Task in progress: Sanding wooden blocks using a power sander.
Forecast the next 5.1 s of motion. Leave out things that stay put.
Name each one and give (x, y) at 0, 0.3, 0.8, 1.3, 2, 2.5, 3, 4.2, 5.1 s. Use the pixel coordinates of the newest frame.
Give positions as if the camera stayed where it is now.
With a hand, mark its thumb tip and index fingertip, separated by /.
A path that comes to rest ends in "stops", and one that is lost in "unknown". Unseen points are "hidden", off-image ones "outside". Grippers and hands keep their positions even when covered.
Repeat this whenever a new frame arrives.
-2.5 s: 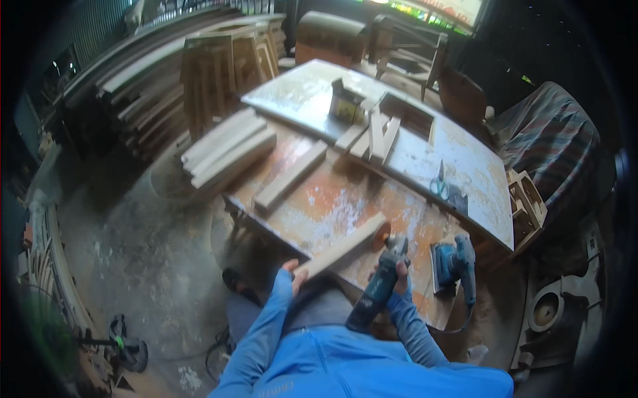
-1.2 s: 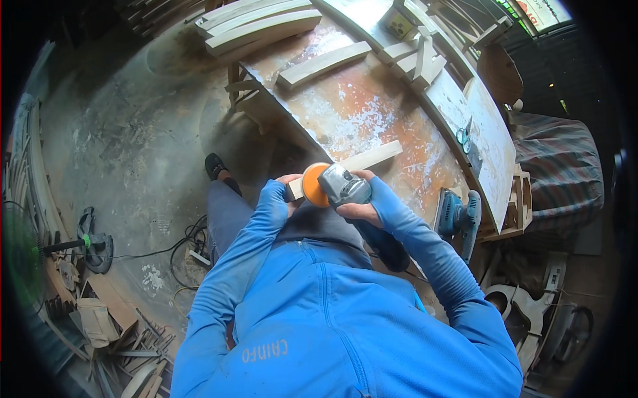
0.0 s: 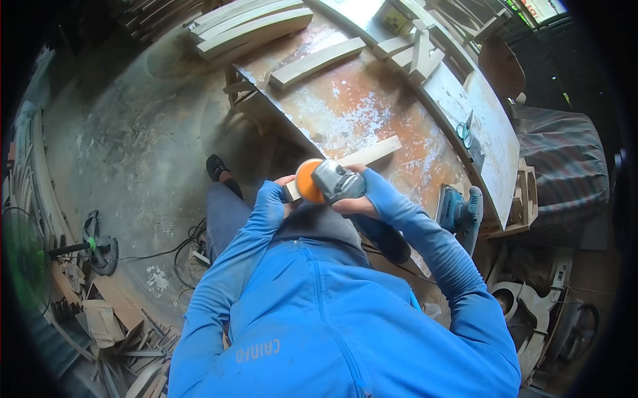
angle grinder with orange sanding disc: (353, 199) (348, 199) (404, 189) (417, 189) (420, 186) (346, 199) (409, 184) (388, 202) (393, 204)
curved pale wooden block: (345, 166) (345, 167) (337, 169) (341, 169) (340, 166) (344, 164) (334, 169) (258, 10) (248, 10)
curved pale wooden block: (318, 61) (318, 61) (318, 61) (318, 61) (318, 61) (318, 61) (318, 61) (318, 61) (323, 73)
left hand: (302, 199)/(299, 177) (301, 201)/(300, 181) (293, 202)/(294, 181) (294, 199)/(294, 179) (292, 198)/(290, 179) (301, 201)/(298, 179) (292, 201)/(291, 182) (249, 56)/(240, 29) (280, 113)/(270, 95)
right hand: (338, 208)/(344, 171) (332, 208)/(340, 171) (386, 169)/(394, 157) (406, 165)/(407, 160) (410, 159)/(411, 158) (332, 211)/(334, 170) (393, 162)/(394, 156) (420, 189)/(400, 180) (420, 193)/(398, 183)

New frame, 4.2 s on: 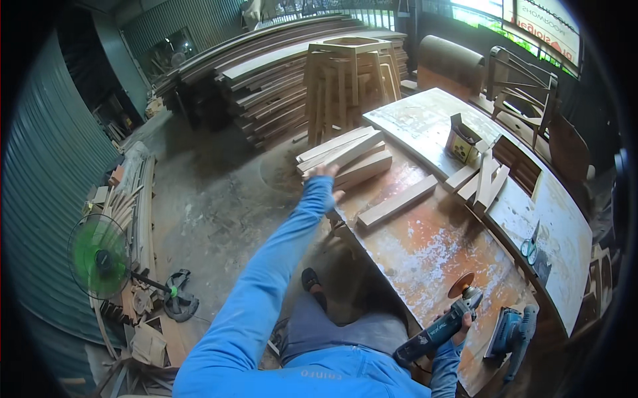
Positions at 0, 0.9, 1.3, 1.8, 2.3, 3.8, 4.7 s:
curved pale wooden block: (398, 201) (403, 212) (406, 276) (408, 284) stops
curved pale wooden block: (361, 167) (361, 167) (361, 167) (361, 167) (361, 167) (349, 168) (374, 243)
left hand: (343, 197)/(336, 172) (366, 245)/(360, 228) (354, 303)/(357, 299) (368, 311)/(365, 295) (368, 311)/(367, 293) (319, 191)/(295, 170) (342, 271)/(341, 268)
right hand: (470, 314)/(457, 307) (467, 318)/(453, 310) (470, 312)/(453, 306) (463, 306)/(447, 303) (461, 303)/(444, 301) (464, 314)/(453, 307) (464, 309)/(446, 305)

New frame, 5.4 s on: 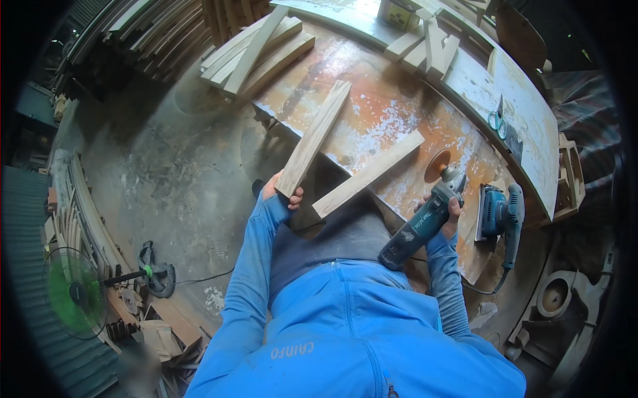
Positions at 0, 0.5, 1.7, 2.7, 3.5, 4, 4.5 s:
angle grinder with orange sanding disc: (426, 218) (425, 219) hidden (397, 224) (406, 217) (441, 191) (370, 221)
curved pale wooden block: (369, 173) (369, 173) (369, 173) (362, 181) (363, 185) (362, 185) (368, 181)
curved pale wooden block: (314, 137) (316, 139) (336, 125) stops
left hand: (281, 169)/(301, 176) (281, 170)/(302, 179) (304, 172)/(287, 155) (334, 220)/(325, 200) (327, 226)/(324, 206) (332, 224)/(328, 203) (335, 227)/(332, 207)

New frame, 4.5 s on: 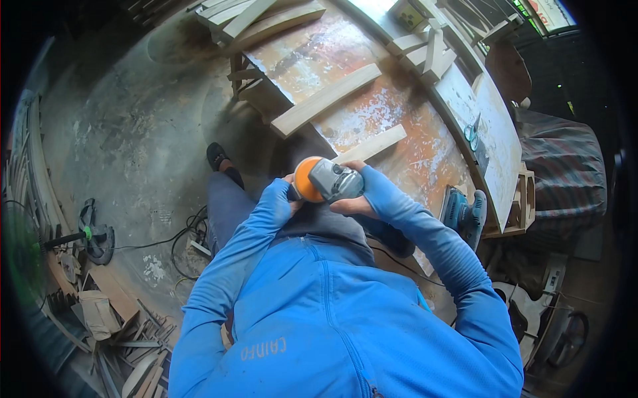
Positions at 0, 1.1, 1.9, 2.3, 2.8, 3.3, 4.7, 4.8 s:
angle grinder with orange sanding disc: (353, 197) (432, 169) (360, 196) (351, 196) (419, 178) (402, 201) (405, 213) (405, 212)
curved pale wooden block: (351, 157) (347, 161) (354, 156) (354, 156) (338, 162) (345, 156) (343, 148) (343, 149)
left hand: (305, 201)/(305, 179) (299, 200)/(298, 176) (308, 196)/(303, 167) (307, 196)/(301, 171) (297, 196)/(296, 171) (296, 179)/(297, 174) (304, 195)/(295, 173) (304, 197)/(295, 173)
right hand: (336, 210)/(341, 169) (428, 139)/(428, 139) (341, 201)/(355, 163) (328, 205)/(341, 166) (405, 149)/(408, 147) (434, 180)/(413, 172) (439, 198)/(416, 188) (439, 197)/(415, 188)

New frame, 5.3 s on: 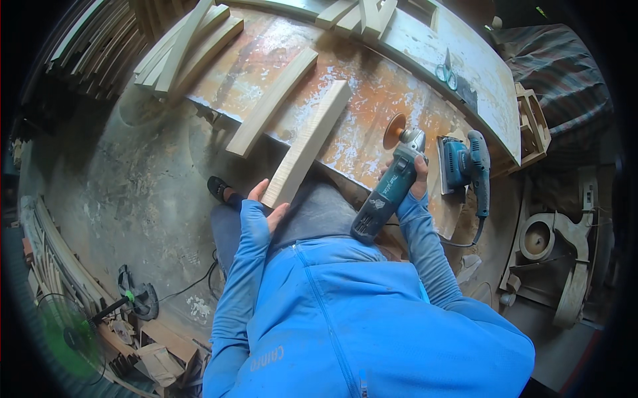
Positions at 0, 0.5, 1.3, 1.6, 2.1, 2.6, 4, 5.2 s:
curved pale wooden block: (308, 143) (312, 147) (313, 146) (303, 141) (290, 138) (302, 143) (317, 153) (318, 123)
left hand: (285, 205)/(264, 180) (283, 206)/(269, 185) (283, 206)/(268, 184) (273, 195)/(265, 181) (241, 186)/(260, 188) (271, 195)/(267, 186) (287, 210)/(275, 188) (250, 146)/(227, 128)
right hand: (421, 157)/(397, 155) (422, 157)/(398, 155) (415, 158)/(395, 155) (410, 159)/(393, 156) (396, 161)/(387, 154) (408, 157)/(388, 152) (395, 161)/(384, 155) (400, 163)/(388, 157)

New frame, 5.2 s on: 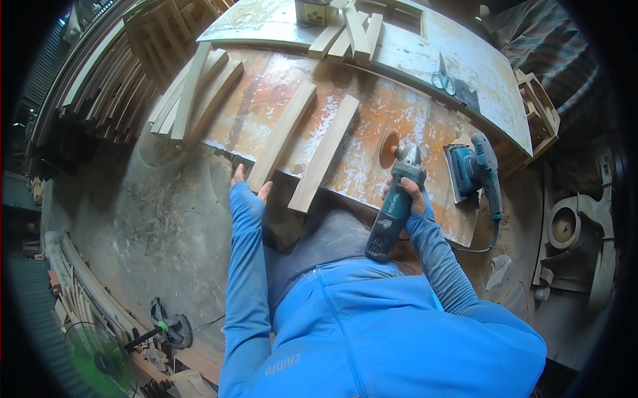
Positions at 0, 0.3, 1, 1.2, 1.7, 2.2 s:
angle grinder with orange sanding disc: (396, 202) (402, 203) (394, 202) (395, 202) (398, 201) (416, 154)
curved pale wooden block: (281, 135) (279, 154) (277, 171) (268, 171) (274, 169) (275, 169)
left hand: (265, 182)/(242, 168) (264, 198)/(271, 201) (256, 219)/(271, 217) (245, 218)/(266, 218) (250, 218)/(268, 217) (251, 220)/(268, 219)
right hand: (404, 180)/(395, 176) (413, 183)/(402, 180) (404, 178)/(393, 178) (406, 178)/(393, 178) (408, 176)/(395, 176) (420, 168)/(396, 152)

